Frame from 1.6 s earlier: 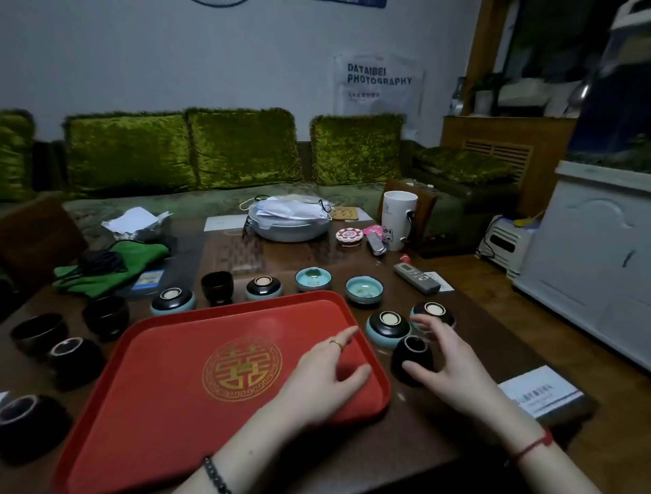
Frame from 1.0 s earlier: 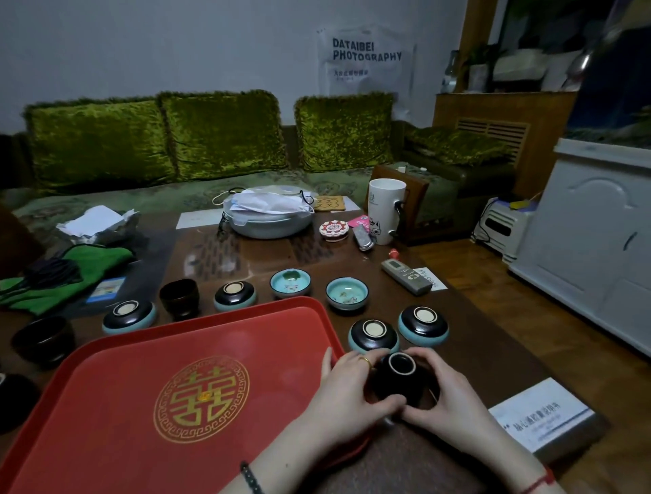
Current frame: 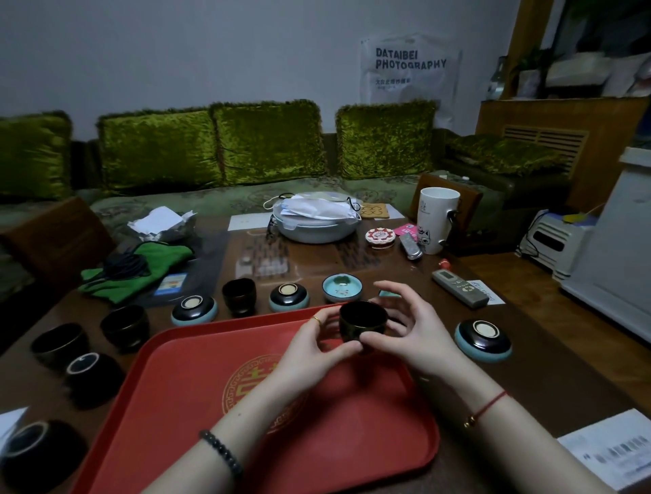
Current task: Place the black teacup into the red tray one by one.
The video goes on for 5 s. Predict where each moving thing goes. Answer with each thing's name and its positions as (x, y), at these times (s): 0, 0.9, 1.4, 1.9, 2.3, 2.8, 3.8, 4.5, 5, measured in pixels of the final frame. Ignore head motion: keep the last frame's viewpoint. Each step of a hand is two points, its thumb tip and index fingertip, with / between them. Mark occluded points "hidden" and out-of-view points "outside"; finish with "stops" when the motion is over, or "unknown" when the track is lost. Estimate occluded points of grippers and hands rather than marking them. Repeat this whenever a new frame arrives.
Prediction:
black teacup: (363, 321) (351, 313) stops
black teacup: (43, 455) (43, 455) (43, 455) (43, 455) (43, 455) (47, 449) (131, 382) (335, 339) (366, 346)
left hand: (360, 346)/(354, 312) (350, 332)/(341, 301) (340, 338)/(321, 296) (217, 356)/(202, 301) (66, 408)/(46, 345) (46, 469)/(35, 406) (125, 406)/(107, 375) (328, 359)/(321, 326) (358, 360)/(354, 330)
right hand: (362, 343)/(371, 288) (350, 329)/(355, 293) (350, 328)/(357, 284) (247, 337)/(250, 280) (115, 391)/(122, 320) (57, 461)/(65, 389) (119, 432)/(125, 361) (332, 368)/(338, 316) (365, 369)/(374, 327)

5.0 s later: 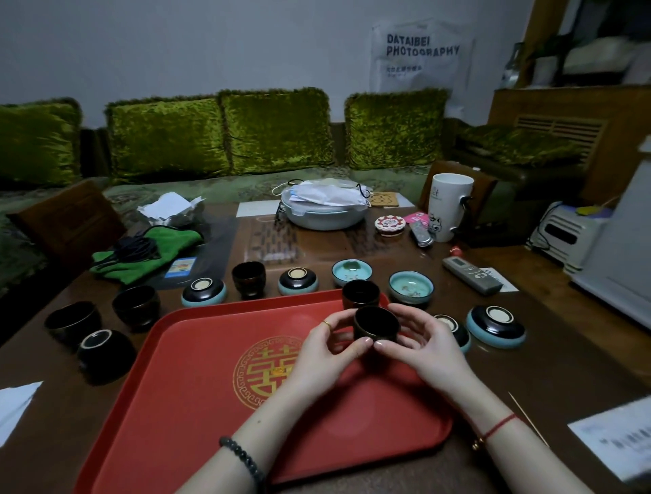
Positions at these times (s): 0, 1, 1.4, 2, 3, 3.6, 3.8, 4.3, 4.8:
black teacup: (105, 355) (105, 355) (105, 355) (105, 355) (107, 350) (104, 329) (130, 328) (245, 328) (357, 354)
left hand: (369, 341)/(365, 311) (366, 341)/(359, 312) (367, 344)/(359, 311) (209, 328)/(197, 292) (98, 366)/(89, 336) (94, 352)/(75, 310) (121, 352)/(110, 305) (232, 352)/(223, 321) (342, 374)/(338, 346)
right hand: (376, 351)/(385, 308) (373, 348)/(380, 312) (373, 349)/(382, 306) (239, 334)/(250, 284) (108, 369)/(118, 326) (105, 355)/(109, 309) (129, 348)/(123, 300) (238, 356)/(244, 298) (345, 395)/(357, 318)

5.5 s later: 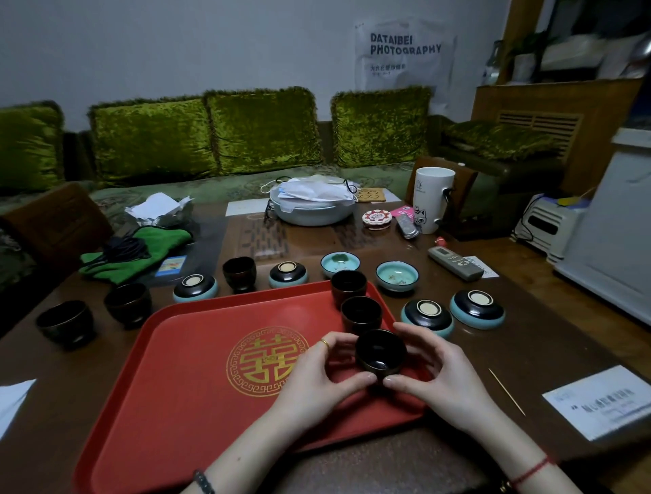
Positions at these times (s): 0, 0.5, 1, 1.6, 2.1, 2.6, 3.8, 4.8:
black teacup: (240, 274) (240, 274) (240, 274) (240, 274) (240, 274) (241, 273) (306, 264) (305, 291)
left hand: (376, 376)/(364, 340) (381, 374)/(371, 341) (325, 359)/(318, 319) (229, 301)/(215, 270) (231, 284)/(215, 257) (238, 278)/(226, 259) (306, 276)/(294, 250) (305, 307)/(293, 276)
right hand: (383, 391)/(388, 328) (387, 384)/(391, 323) (359, 343)/(358, 282) (247, 296)/(246, 250) (244, 280)/(248, 246) (243, 284)/(245, 255) (311, 282)/(309, 250) (309, 306)/(307, 270)

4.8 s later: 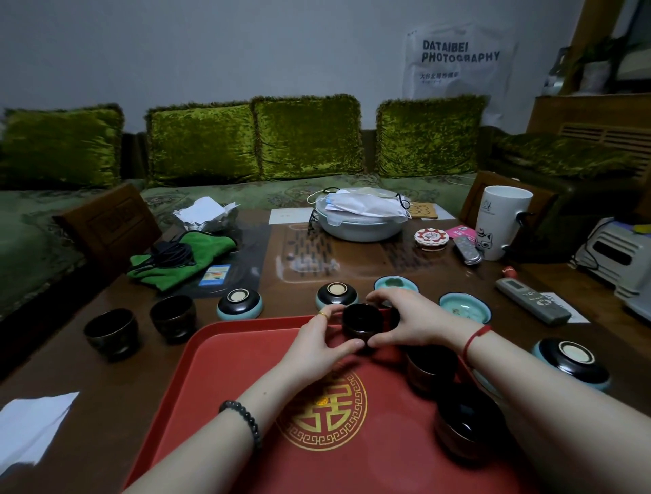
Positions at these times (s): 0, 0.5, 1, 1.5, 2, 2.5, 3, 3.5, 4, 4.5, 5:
black teacup: (174, 317) (174, 317) (174, 317) (174, 317) (173, 305) (239, 300) (351, 328) (377, 359) (379, 367) hidden hidden
left hand: (362, 342)/(348, 303) (292, 325)/(278, 281) (161, 330)/(142, 287) (171, 344)/(152, 310) (170, 330)/(156, 299) (236, 322)/(216, 302) (348, 350)/(335, 317) (374, 381)/(362, 349) (371, 388)/(362, 357) (274, 380)/(272, 342) (130, 370)/(123, 325)
right hand: (366, 341)/(363, 297) (317, 324)/(311, 270) (201, 331)/(206, 274) (166, 323)/(181, 284) (167, 317)/(185, 279) (235, 313)/(245, 272) (356, 345)/(354, 304) (380, 374)/(378, 320) (378, 381)/(375, 329) (311, 363)/(305, 317) (189, 357)/(181, 311)

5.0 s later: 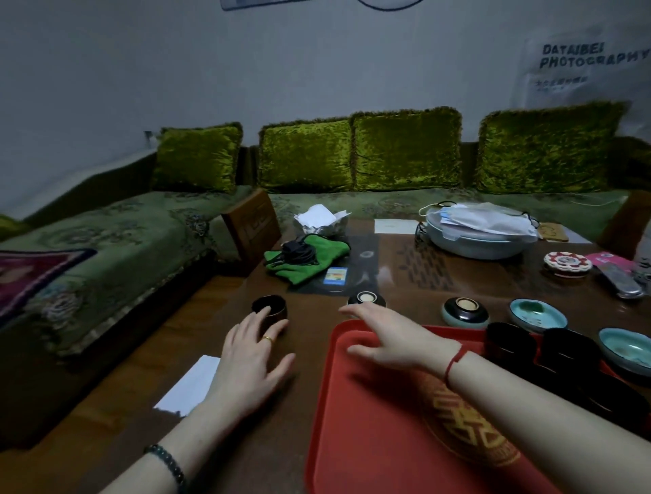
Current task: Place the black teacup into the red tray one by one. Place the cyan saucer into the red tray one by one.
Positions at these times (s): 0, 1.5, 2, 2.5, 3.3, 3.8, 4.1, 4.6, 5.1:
black teacup: (270, 311) (327, 305) (451, 354) (559, 424) (578, 458) (580, 461) (584, 468) stops
left hand: (295, 349)/(288, 310) (326, 326)/(316, 298) (453, 384)/(435, 344) (563, 463)/(541, 416) outside/(566, 446) (593, 468)/(557, 407) outside/(623, 367) outside outside
right hand: (345, 347)/(335, 305) (325, 322)/(331, 276) (461, 379)/(454, 319) (581, 464)/(559, 380) outside/(574, 407) (618, 476)/(585, 398) outside outside outside

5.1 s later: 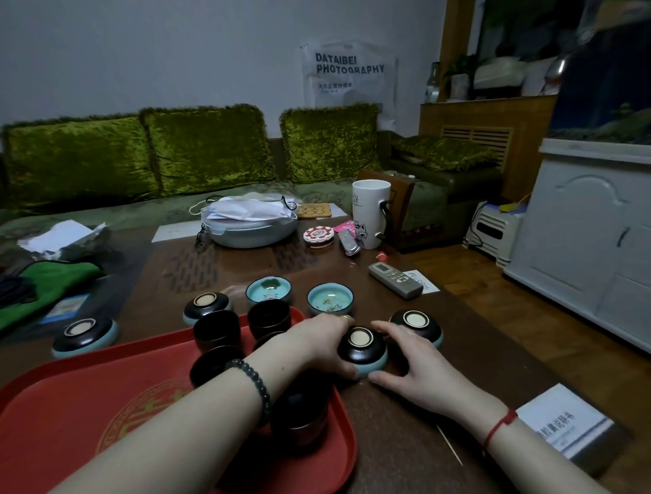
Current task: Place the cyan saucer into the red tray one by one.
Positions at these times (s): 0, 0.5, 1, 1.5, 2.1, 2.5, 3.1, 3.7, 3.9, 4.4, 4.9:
cyan saucer with black underside: (361, 349) (363, 342) (312, 302) (154, 315) (81, 341) (119, 363) (138, 365) stops
left hand: (359, 374)/(356, 327) (365, 367)/(359, 300) (327, 333)/(322, 264) (180, 351)/(140, 299) (65, 361)/(63, 332) (101, 378)/(101, 351) (120, 383)/(113, 347) (138, 351)/(140, 308) (217, 347)/(217, 300) (380, 369)/(370, 320) (411, 351)/(391, 308)
right hand: (365, 373)/(366, 317) (370, 365)/(369, 307) (318, 326)/(322, 255) (139, 344)/(183, 261) (58, 380)/(116, 297) (96, 394)/(158, 327) (122, 390)/(178, 334) (149, 336)/(178, 283) (231, 328)/(238, 281) (394, 340)/(401, 293) (409, 349)/(418, 300)

